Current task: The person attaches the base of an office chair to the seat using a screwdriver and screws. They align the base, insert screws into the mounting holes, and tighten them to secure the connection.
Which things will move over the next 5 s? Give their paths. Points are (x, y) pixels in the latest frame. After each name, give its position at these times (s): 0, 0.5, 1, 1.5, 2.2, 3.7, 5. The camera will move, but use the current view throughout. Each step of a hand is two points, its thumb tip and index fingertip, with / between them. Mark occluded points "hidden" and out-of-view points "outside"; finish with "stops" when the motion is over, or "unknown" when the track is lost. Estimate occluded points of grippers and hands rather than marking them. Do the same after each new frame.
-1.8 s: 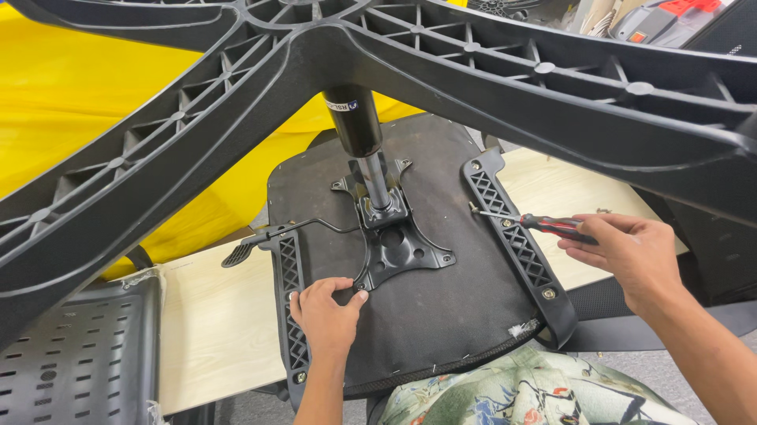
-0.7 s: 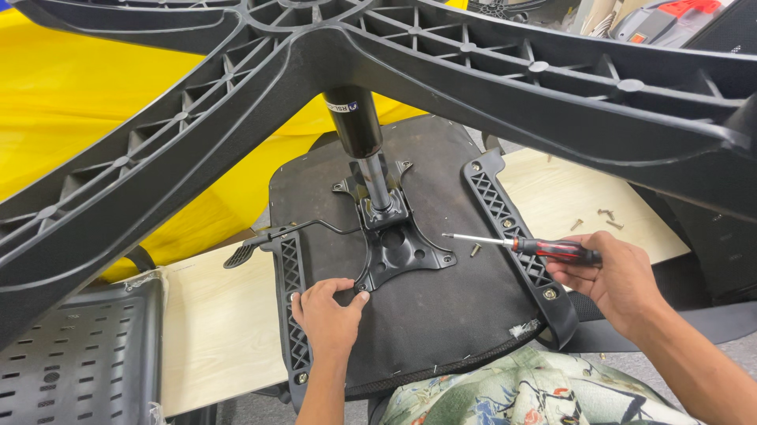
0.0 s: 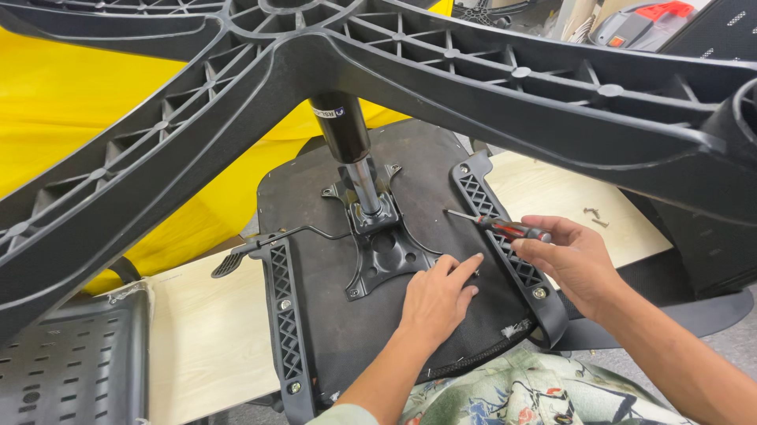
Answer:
red and black screwdriver: (502, 227) (530, 244) (487, 280) (493, 282) (493, 281) (485, 280) (472, 259)
metal screw: (477, 273) (452, 266) (431, 260) (441, 259) stops
left hand: (472, 293)/(476, 262) (440, 266)/(436, 259) (426, 258)/(430, 255) (425, 261)/(425, 252) (432, 264)/(433, 257) (437, 269)/(437, 254) (434, 270)/(438, 252)
right hand: (524, 244)/(525, 222) (527, 186)/(531, 200) (436, 263)/(439, 262) (448, 257)/(456, 261) (448, 258)/(461, 262) (445, 261)/(446, 258) (442, 264)/(445, 258)

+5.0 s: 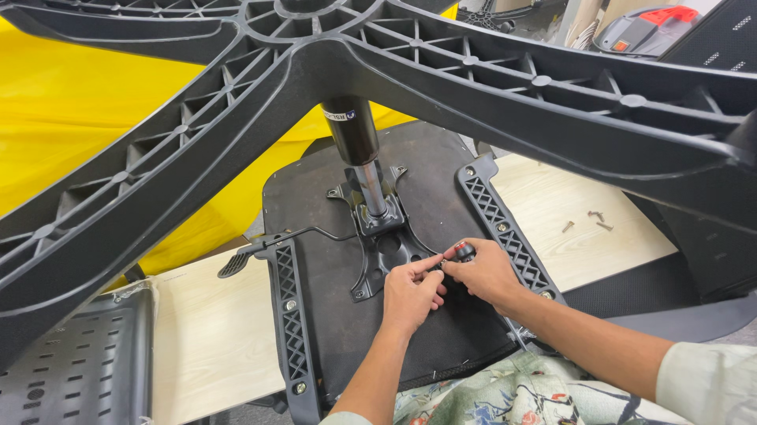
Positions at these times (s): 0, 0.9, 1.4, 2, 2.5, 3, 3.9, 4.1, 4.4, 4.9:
red and black screwdriver: (475, 262) (486, 274) (474, 223) (469, 218) (454, 210) (452, 208) (442, 216) stops
right hand: (446, 267)/(449, 261) (456, 251)/(463, 263) (469, 186)/(477, 186) (463, 192)/(473, 186) (445, 219)/(448, 181) (446, 230)/(443, 203) (439, 238)/(437, 212) (438, 238)/(440, 214) (442, 237)/(438, 215) (439, 241)/(443, 220)

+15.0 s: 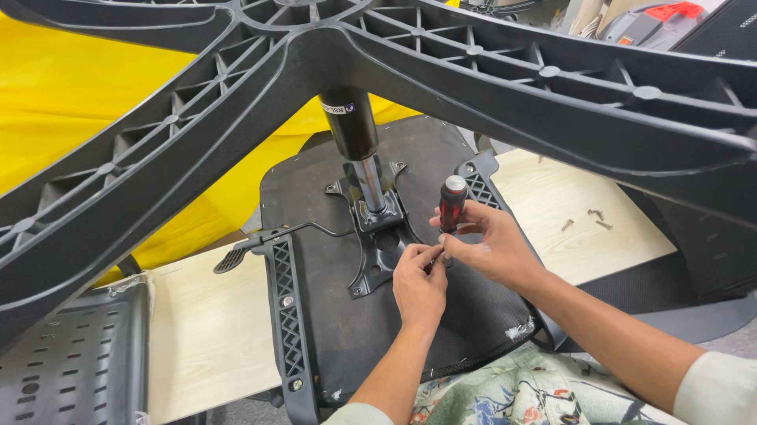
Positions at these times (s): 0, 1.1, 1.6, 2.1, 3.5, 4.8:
right hand: (445, 241)/(439, 214) (440, 238)/(444, 228) (447, 226)/(459, 170) (451, 224)/(458, 164) (445, 231)/(441, 167) (444, 237)/(447, 171)

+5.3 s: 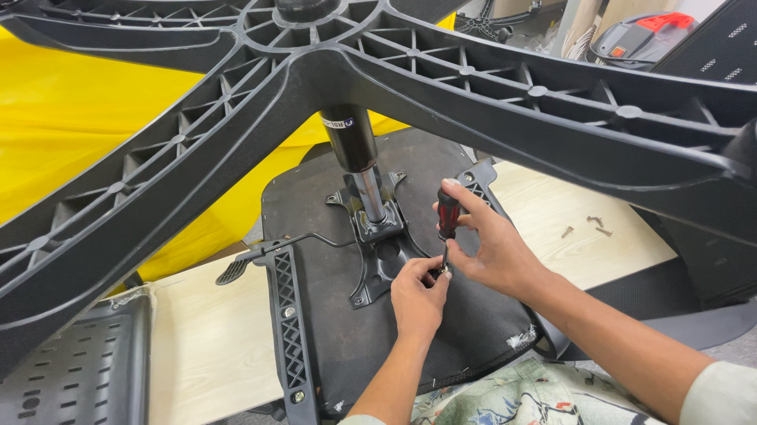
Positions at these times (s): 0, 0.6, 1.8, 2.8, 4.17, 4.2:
right hand: (450, 245)/(447, 181) (447, 248)/(451, 181) (442, 250)/(446, 185) (444, 248)/(450, 183) (442, 231)/(434, 195) (441, 229)/(432, 196)

